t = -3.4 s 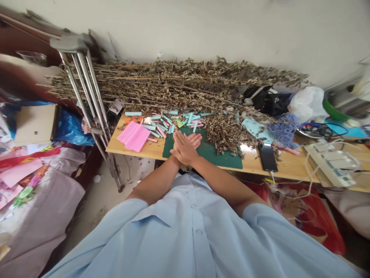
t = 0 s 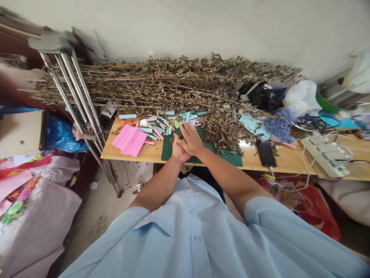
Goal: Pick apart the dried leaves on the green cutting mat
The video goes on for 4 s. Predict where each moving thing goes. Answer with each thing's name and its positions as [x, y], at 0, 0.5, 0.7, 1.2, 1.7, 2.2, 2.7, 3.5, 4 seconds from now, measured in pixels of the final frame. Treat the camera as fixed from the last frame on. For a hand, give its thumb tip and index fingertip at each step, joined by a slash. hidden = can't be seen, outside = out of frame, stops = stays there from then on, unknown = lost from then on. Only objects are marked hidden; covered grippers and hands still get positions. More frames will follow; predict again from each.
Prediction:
left hand: [179, 133]/[189, 126] [178, 132]/[190, 126] [179, 133]/[193, 126] [178, 132]/[190, 126] [178, 132]/[194, 131] [182, 131]/[197, 131] [195, 140]/[197, 138] [193, 145]/[192, 144] [194, 147]/[193, 145]
right hand: [177, 140]/[179, 124] [176, 133]/[179, 118] [179, 138]/[182, 123] [176, 132]/[181, 117] [200, 127]/[197, 120] [194, 141]/[191, 138] [197, 144]/[197, 141] [194, 148]/[192, 145] [195, 148]/[194, 145]

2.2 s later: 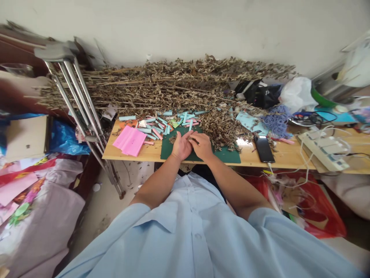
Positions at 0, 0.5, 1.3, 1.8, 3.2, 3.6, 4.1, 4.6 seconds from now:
small wad of dried leaves: [190, 140] [193, 142] [190, 146] stops
left hand: [179, 130]/[194, 130] [192, 139]/[194, 136] [191, 144]/[190, 143] [192, 145]/[191, 144] [191, 145]/[191, 143] [191, 145]/[190, 143] [191, 148]/[192, 147] [191, 144]/[190, 143]
right hand: [191, 140]/[189, 137] [194, 143]/[194, 140] [192, 146]/[190, 143] [193, 146]/[192, 143] [193, 146]/[193, 145] [193, 146]/[190, 145] [194, 148]/[192, 147] [196, 145]/[196, 144]

